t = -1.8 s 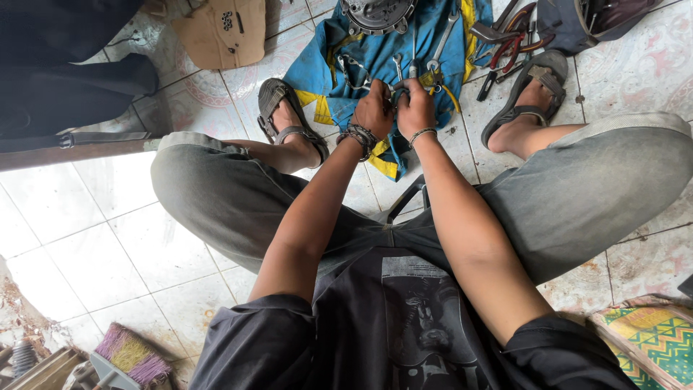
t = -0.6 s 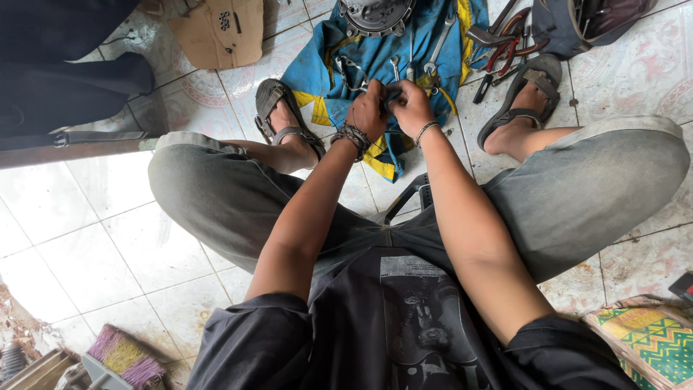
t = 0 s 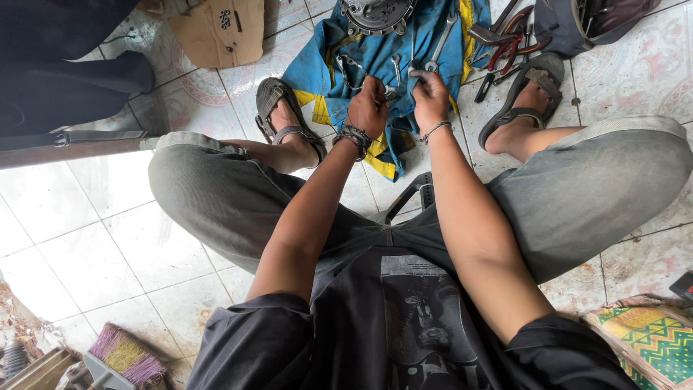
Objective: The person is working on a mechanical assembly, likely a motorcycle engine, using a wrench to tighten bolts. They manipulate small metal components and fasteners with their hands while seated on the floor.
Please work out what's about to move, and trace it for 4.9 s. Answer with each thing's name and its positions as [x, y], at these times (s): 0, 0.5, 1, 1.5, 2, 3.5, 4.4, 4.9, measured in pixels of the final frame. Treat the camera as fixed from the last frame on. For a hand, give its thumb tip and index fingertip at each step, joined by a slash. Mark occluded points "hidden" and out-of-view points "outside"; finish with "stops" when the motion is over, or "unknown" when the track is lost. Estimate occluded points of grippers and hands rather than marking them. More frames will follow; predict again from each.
small silver metal part: [389, 94] [396, 94] [387, 93] [392, 93] [393, 91] hidden hidden [404, 90]
small dark sandpaper piece: [417, 76] [407, 87] [397, 88] [420, 76] [401, 84] [398, 86] [399, 84] [420, 79]
left hand: [385, 98]/[381, 90] [397, 102]/[393, 93] [384, 101]/[384, 91] [388, 102]/[384, 91] [390, 99]/[385, 87] [386, 96]/[388, 88] [387, 105]/[388, 96] [403, 102]/[398, 89]
right hand: [418, 82]/[411, 69] [409, 88]/[400, 81] [391, 97]/[391, 79] [419, 80]/[413, 72] [400, 85]/[393, 80] [393, 90]/[389, 76] [397, 93]/[393, 86] [422, 81]/[420, 72]

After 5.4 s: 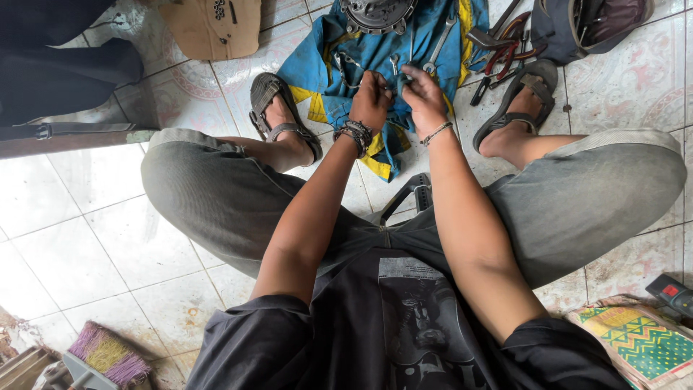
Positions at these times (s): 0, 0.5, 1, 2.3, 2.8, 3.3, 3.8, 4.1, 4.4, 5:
small dark sandpaper piece: [405, 78] [433, 76] [402, 84] [408, 79] [408, 84] [402, 82] [429, 77] [405, 81] [425, 77] [416, 77]
right hand: [402, 88]/[402, 66] [430, 83]/[429, 67] [396, 86]/[390, 75] [404, 86]/[404, 68] [407, 87]/[402, 79] [397, 86]/[398, 70] [430, 84]/[425, 70] [400, 87]/[399, 74] [424, 81]/[420, 67] [417, 84]/[411, 70]

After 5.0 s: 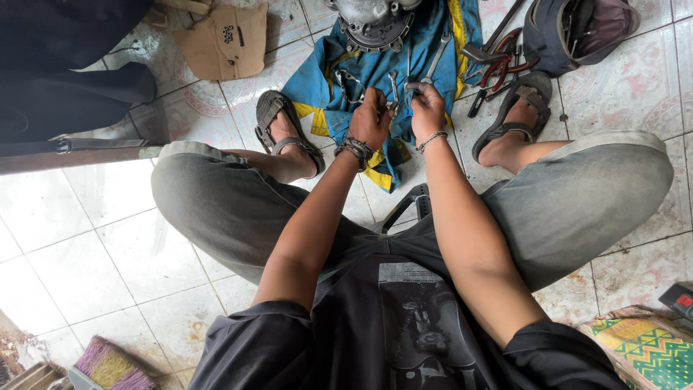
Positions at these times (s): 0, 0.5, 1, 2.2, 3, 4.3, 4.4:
left hand: [390, 108]/[383, 102] [393, 106]/[385, 100] [395, 104]/[387, 99] [388, 119]/[391, 103] [400, 124]/[398, 120] [379, 113]/[378, 110] [382, 114]/[380, 112]
right hand: [413, 98]/[407, 85] [413, 96]/[406, 83] [404, 98]/[404, 84] [407, 113]/[394, 97] [405, 124]/[392, 112] [425, 104]/[430, 88] [426, 101]/[429, 103]

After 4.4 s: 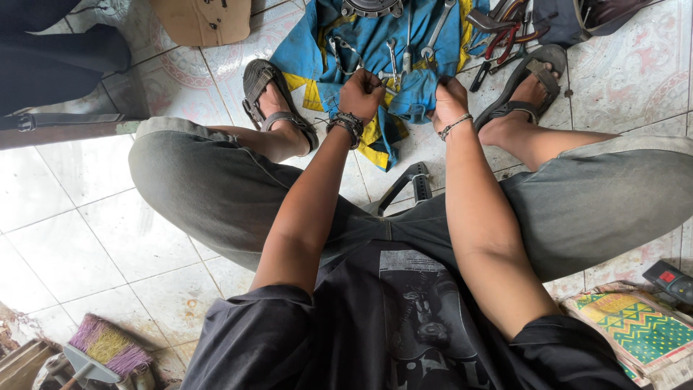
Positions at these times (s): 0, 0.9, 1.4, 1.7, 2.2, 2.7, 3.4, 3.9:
small silver metal part: [381, 77] [390, 80] [395, 81] [397, 82] [392, 86] [390, 78] [385, 76] [383, 76]
left hand: [380, 89]/[378, 86] [394, 94]/[393, 91] [401, 95]/[393, 95] [397, 80]/[389, 84] [394, 84]/[387, 89] [386, 79]/[383, 80] [387, 79]/[385, 87] [389, 78]/[385, 92]
right hand: [428, 75]/[431, 77] [407, 90]/[412, 102] [413, 91]/[406, 97] [435, 78]/[423, 76] [400, 88]/[393, 87] [426, 89]/[421, 88] [406, 88]/[400, 89] [400, 90]/[393, 92]

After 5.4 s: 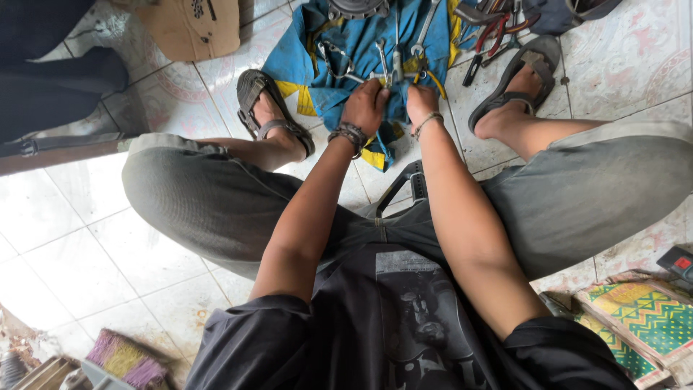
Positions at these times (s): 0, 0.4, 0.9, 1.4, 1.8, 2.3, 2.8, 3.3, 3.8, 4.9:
small silver metal part: [387, 86] [379, 79] [377, 78] [374, 78] [379, 77] [377, 79] [370, 81] hidden hidden hidden
blue and yellow cloth: [363, 61] [357, 67] [336, 74] [348, 69] [342, 65] [356, 63] [363, 61] [341, 63] [293, 77] [305, 76]
left hand: [387, 86]/[382, 93] [377, 78]/[373, 86] [385, 93]/[382, 90] [376, 77]/[372, 89] [378, 71]/[384, 90] [374, 75]/[373, 97] [375, 85]/[366, 91] [393, 98]/[385, 93] [381, 85]/[375, 93] [388, 91]/[382, 95]
right hand: [404, 84]/[404, 103] [402, 76]/[394, 77] [406, 84]/[417, 92] [387, 76]/[379, 80] [397, 68]/[392, 75] [379, 81]/[374, 88] [398, 90]/[392, 95] [395, 89]/[390, 95] [390, 79]/[384, 82] [393, 81]/[384, 83]

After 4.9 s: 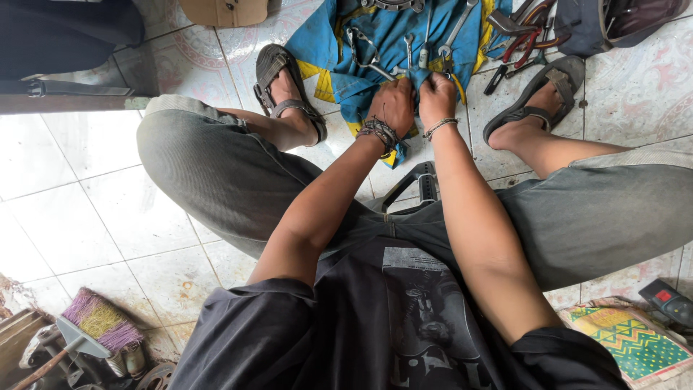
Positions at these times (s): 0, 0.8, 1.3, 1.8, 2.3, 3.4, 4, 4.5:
small silver metal part: hidden [402, 74] [383, 77] [384, 34] outside outside outside outside
blue and yellow cloth: [388, 56] [393, 58] [395, 52] [408, 45] stops
yellow-handled pliers: [452, 76] [452, 76] [452, 76] [455, 60] [480, 12] outside outside outside
left hand: [417, 88]/[409, 91] [406, 79]/[405, 83] [384, 83]/[380, 87] [389, 33]/[384, 37] outside outside outside outside
right hand: [422, 79]/[412, 80] [413, 80]/[404, 80] [418, 92]/[412, 98] [453, 55]/[464, 58] [483, 9]/[491, 12] outside outside outside

